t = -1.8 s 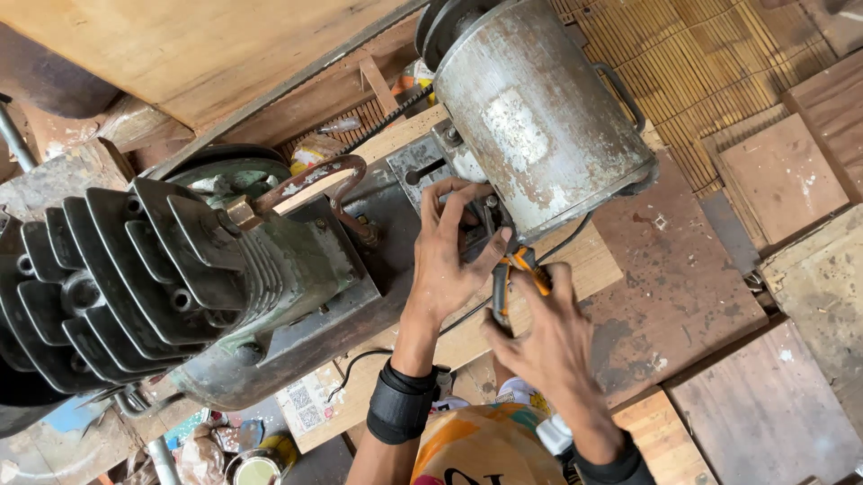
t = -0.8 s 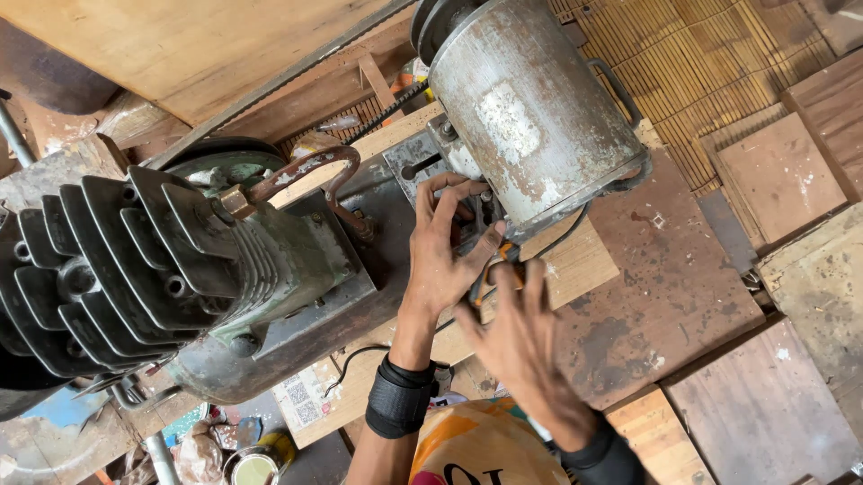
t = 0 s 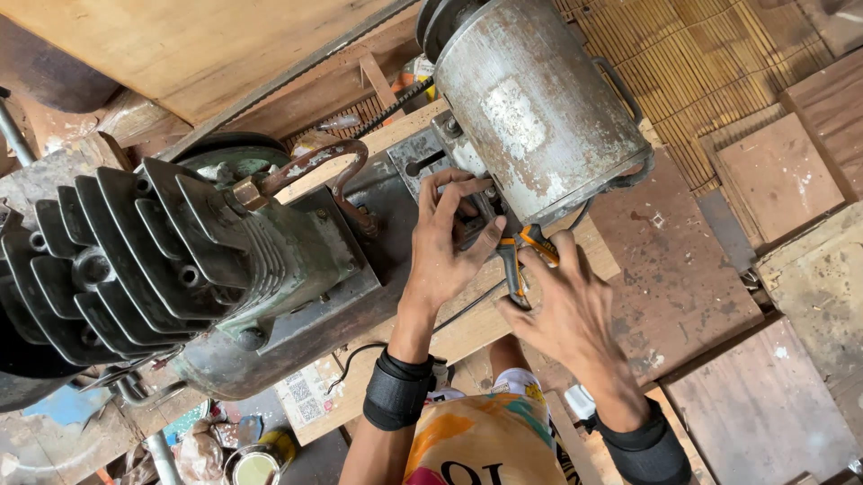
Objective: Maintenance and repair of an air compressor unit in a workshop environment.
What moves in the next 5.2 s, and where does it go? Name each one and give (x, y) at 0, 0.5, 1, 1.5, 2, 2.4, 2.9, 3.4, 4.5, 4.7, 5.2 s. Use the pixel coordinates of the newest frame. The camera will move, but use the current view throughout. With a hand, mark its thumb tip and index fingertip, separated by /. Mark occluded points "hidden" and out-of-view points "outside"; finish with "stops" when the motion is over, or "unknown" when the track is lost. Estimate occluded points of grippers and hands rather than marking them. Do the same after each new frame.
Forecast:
orange and grey handled pliers: (518, 242) (492, 256) (520, 240) (498, 249) (506, 257) (491, 253) (516, 248) (511, 249) (486, 237) (500, 240) (511, 240)
left hand: (501, 223)/(484, 185) (501, 225)/(488, 187) (501, 222)/(487, 189) (501, 223)/(489, 188) (494, 237)/(474, 197) (496, 279)/(499, 267) (522, 272)/(520, 282) (509, 263)/(517, 265) (438, 283)/(439, 242) (481, 291)/(465, 253) (511, 298)/(481, 255)
right hand: (503, 302)/(528, 254) (439, 315)/(482, 268) (511, 312)/(535, 252) (456, 309)/(495, 270) (478, 308)/(504, 274) (513, 295)/(515, 269) (540, 265)/(548, 240) (529, 274)/(538, 254) (486, 294)/(508, 253) (518, 285)/(526, 246) (543, 273)/(541, 240)

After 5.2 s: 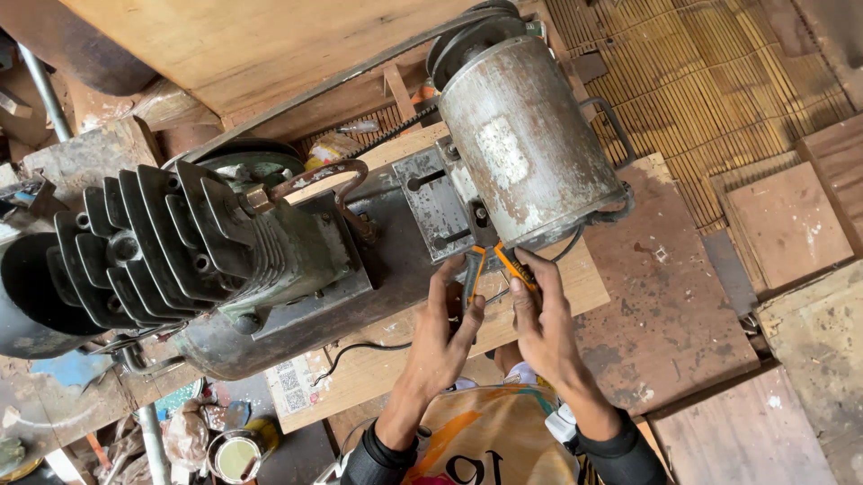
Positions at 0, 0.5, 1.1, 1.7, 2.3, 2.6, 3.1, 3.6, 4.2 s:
orange and grey handled pliers: (488, 251) (487, 254) (485, 252) (470, 254) (445, 241) (477, 257) (479, 255) (443, 237) (461, 259)
left hand: (480, 304)/(459, 261) (468, 294)/(456, 264) (470, 304)/(455, 269) (448, 290)/(439, 262) (404, 274)/(408, 233) (453, 298)/(441, 253) (472, 298)/(451, 249) (410, 253)/(422, 210) (440, 284)/(430, 246)
right hand: (515, 285)/(518, 254) (499, 295)/(509, 261) (504, 286)/(514, 256) (481, 293)/(494, 260) (430, 291)/(441, 256) (488, 302)/(494, 270) (495, 291)/(499, 264) (426, 270)/(435, 268) (462, 295)/(461, 286)

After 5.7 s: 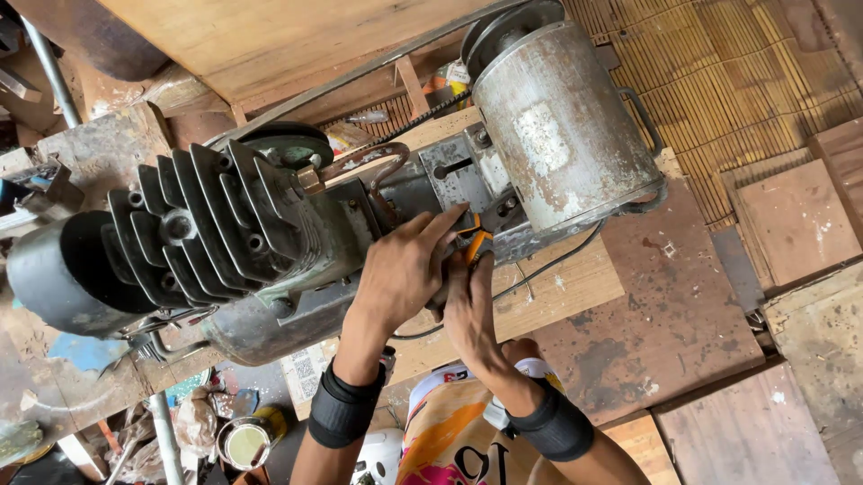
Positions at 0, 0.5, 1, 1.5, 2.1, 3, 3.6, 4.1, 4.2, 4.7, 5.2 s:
orange and grey handled pliers: (475, 232) (506, 258) (517, 254) (505, 254) (479, 238) (511, 253) (473, 230) (467, 254) (475, 259) (513, 254) (509, 248)
left hand: (450, 242)/(459, 205) (483, 284)/(478, 244) (505, 283)/(491, 240) (487, 277)/(480, 239) (448, 255)/(453, 216) (508, 281)/(493, 243) (455, 242)/(461, 202) (442, 276)/(441, 237) (456, 280)/(450, 243) (502, 271)/(493, 238) (493, 264)/(485, 228)
right hand: (459, 256)/(452, 258) (513, 289)/(507, 275) (542, 271)/(522, 272) (524, 276)/(506, 283) (469, 265)/(458, 269) (531, 272)/(522, 273) (462, 250)/(444, 256) (468, 283)/(455, 283) (483, 285)/(466, 284) (531, 273)/(512, 281) (517, 274)/(495, 271)

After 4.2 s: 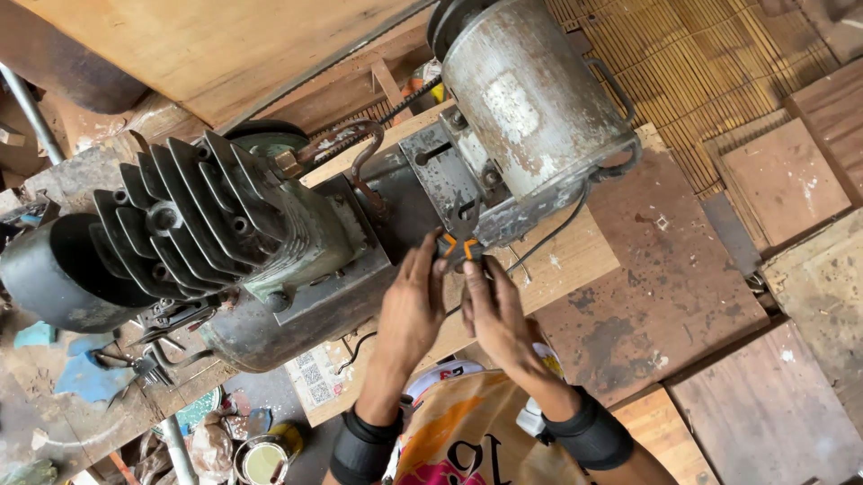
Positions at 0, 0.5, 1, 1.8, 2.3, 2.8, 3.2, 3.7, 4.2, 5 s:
orange and grey handled pliers: (460, 244) (496, 235) (491, 229) (457, 246) (515, 239) (489, 229) (467, 214) (502, 244) (499, 214) (486, 231)
left hand: (443, 265)/(433, 230) (486, 251)/(474, 221) (476, 245)/(465, 212) (447, 264)/(435, 227) (520, 257)/(495, 226) (472, 231)/(472, 209) (455, 221)/(459, 193) (489, 249)/(482, 232) (485, 232)/(481, 210) (475, 234)/(468, 216)
right hand: (469, 268)/(454, 270) (516, 253)/(500, 264) (502, 254)/(481, 254) (470, 270)/(459, 278) (535, 253)/(517, 259) (498, 247)/(483, 236) (455, 233)/(439, 250) (518, 258)/(502, 281) (515, 228)/(502, 251) (493, 250)/(482, 272)

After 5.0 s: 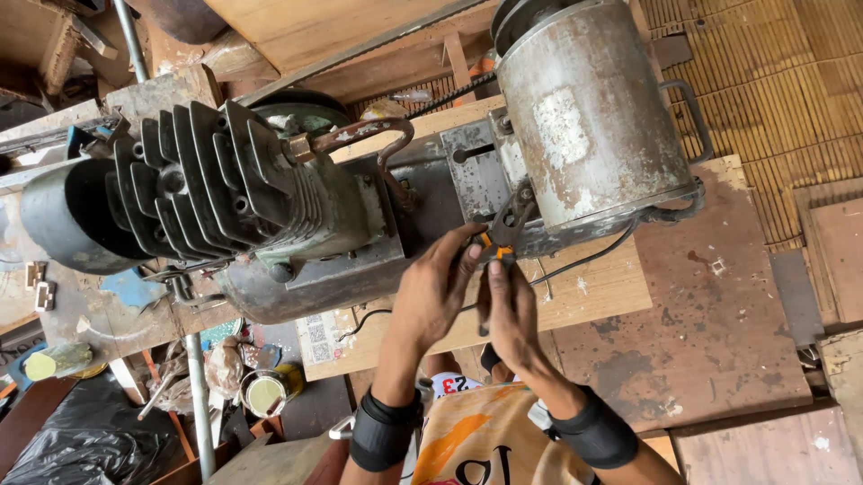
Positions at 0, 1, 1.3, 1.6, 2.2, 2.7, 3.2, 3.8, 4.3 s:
orange and grey handled pliers: (495, 247) (530, 249) (524, 253) (516, 251) (494, 260) (599, 294) (655, 287) (713, 237) (677, 187)
left hand: (477, 249)/(479, 228) (513, 263)/(511, 244) (509, 261)/(509, 245) (494, 256)/(496, 240) (474, 238)/(472, 230) (527, 208)/(517, 192) (510, 212)/(509, 181) (505, 216)/(504, 179) (523, 218)/(497, 195)
right hand: (498, 267)/(483, 284) (545, 263)/(534, 288) (532, 267)/(525, 272) (523, 268)/(512, 270) (491, 279)/(480, 284) (604, 320)/(601, 310) (631, 330)/(640, 303) (697, 286)/(718, 254) (704, 224)/(685, 200)

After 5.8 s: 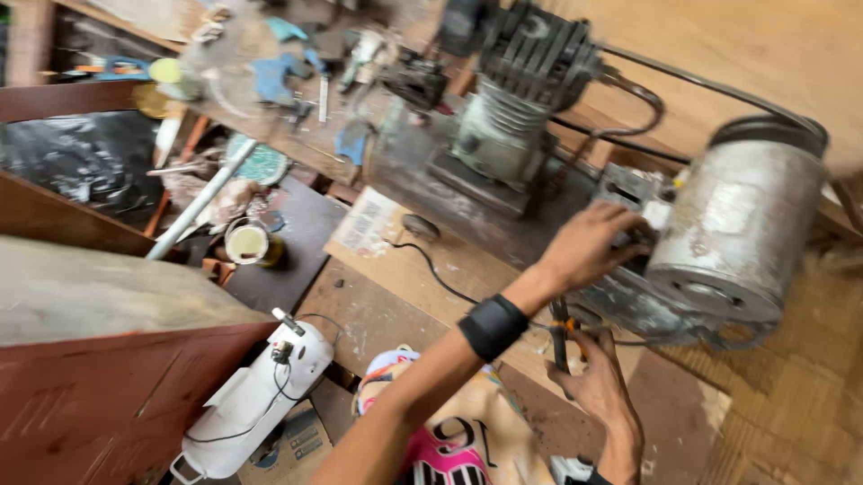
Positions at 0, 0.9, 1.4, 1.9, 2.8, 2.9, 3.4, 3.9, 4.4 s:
orange and grey handled pliers: (565, 327) (639, 308) (612, 287) (614, 312) (608, 301) (602, 312) (600, 316) (598, 305) (601, 304)
left hand: (648, 254)/(649, 234) (603, 258)/(656, 244) (598, 263)/(657, 247) (599, 267)/(654, 244) (607, 278)/(652, 251) (611, 280)/(650, 250) (613, 279)/(646, 246) (605, 275)/(653, 245) (599, 272)/(655, 245)
right hand: (551, 368)/(568, 335) (586, 333)/(641, 314) (556, 290)/(606, 293) (560, 332)/(624, 321) (549, 306)/(604, 313) (545, 327)/(603, 324) (567, 340)/(613, 333) (548, 321)/(604, 316) (543, 316)/(599, 316)

